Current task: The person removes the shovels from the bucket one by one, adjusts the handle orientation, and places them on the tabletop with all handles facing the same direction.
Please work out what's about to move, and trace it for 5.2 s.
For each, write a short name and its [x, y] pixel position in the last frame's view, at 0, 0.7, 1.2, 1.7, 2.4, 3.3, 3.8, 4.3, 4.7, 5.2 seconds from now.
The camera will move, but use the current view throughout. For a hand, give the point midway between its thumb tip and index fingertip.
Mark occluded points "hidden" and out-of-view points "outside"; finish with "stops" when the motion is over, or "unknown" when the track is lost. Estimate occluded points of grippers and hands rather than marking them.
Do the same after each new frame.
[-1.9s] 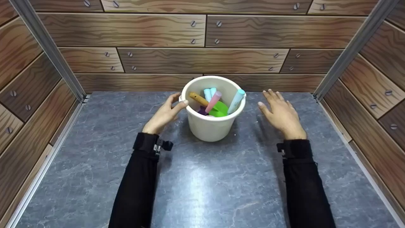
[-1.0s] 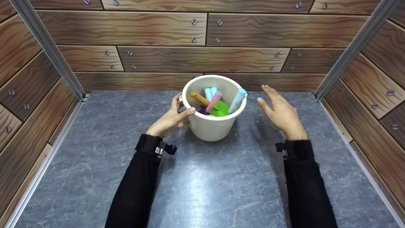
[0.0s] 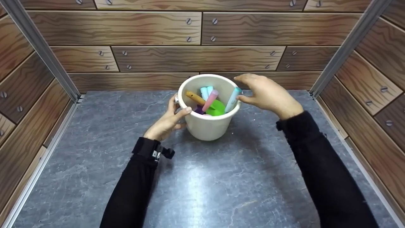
light blue toy shovel: [232, 102] [230, 104] [230, 104] [229, 99] [232, 84] [234, 67] [241, 60] [249, 60] [254, 65] [259, 73]
right hand: [240, 93] [238, 104] [240, 105] [240, 96] [244, 81] [250, 65] [259, 57] [265, 60] [270, 65] [272, 73]

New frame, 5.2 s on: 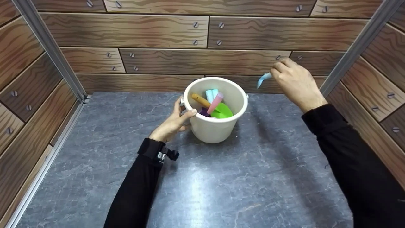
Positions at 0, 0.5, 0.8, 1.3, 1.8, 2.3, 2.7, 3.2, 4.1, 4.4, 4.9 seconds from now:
light blue toy shovel: [265, 77] [268, 86] [269, 91] [270, 97] [268, 97] [268, 97] [267, 102] [273, 103] [285, 105] stops
right hand: [278, 77] [280, 87] [281, 92] [282, 98] [281, 99] [277, 105] [276, 109] [280, 114] [292, 118] [295, 125] [290, 115]

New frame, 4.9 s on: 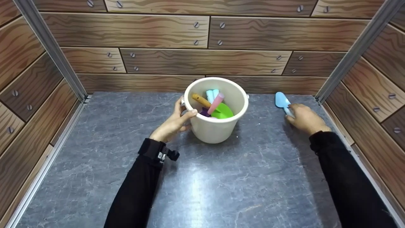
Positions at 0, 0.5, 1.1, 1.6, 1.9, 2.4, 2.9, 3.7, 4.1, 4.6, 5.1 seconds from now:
right hand: [291, 116] [284, 105] [275, 96] [266, 95] [257, 94] [240, 93] [229, 96] [221, 105] [221, 107] [226, 106] [229, 108]

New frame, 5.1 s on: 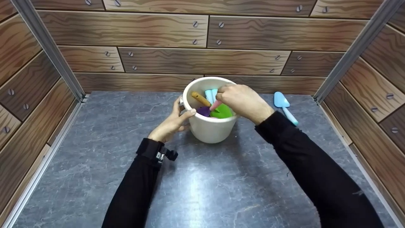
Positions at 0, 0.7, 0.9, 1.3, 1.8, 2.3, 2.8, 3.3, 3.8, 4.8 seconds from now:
purple shovel with pink handle: [213, 108] [213, 106] [215, 102] [215, 97] [217, 89] [224, 78] [231, 72] [238, 68] [245, 68] [257, 80]
right hand: [228, 108] [228, 104] [231, 99] [235, 89] [239, 84] [249, 75] [257, 71] [264, 69] [270, 72] [280, 84]

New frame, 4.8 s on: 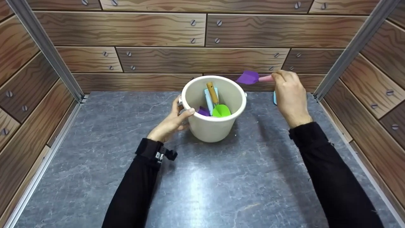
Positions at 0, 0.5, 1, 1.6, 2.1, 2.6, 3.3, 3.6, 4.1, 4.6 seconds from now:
purple shovel with pink handle: [256, 79] [261, 85] [265, 91] [266, 95] [268, 98] [269, 101] [268, 102] [267, 103] stops
right hand: [279, 82] [282, 88] [282, 94] [283, 100] [283, 102] [287, 103] [285, 108] [279, 111] [275, 113] [273, 115]

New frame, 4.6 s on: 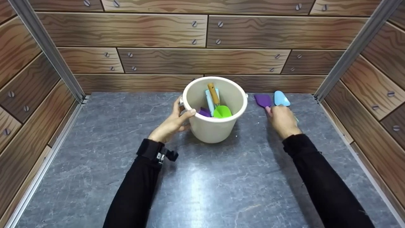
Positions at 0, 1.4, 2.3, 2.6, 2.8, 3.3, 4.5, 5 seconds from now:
right hand: [274, 116] [273, 116] [271, 111] [267, 101] [264, 97] [257, 89] [226, 90] [219, 92]

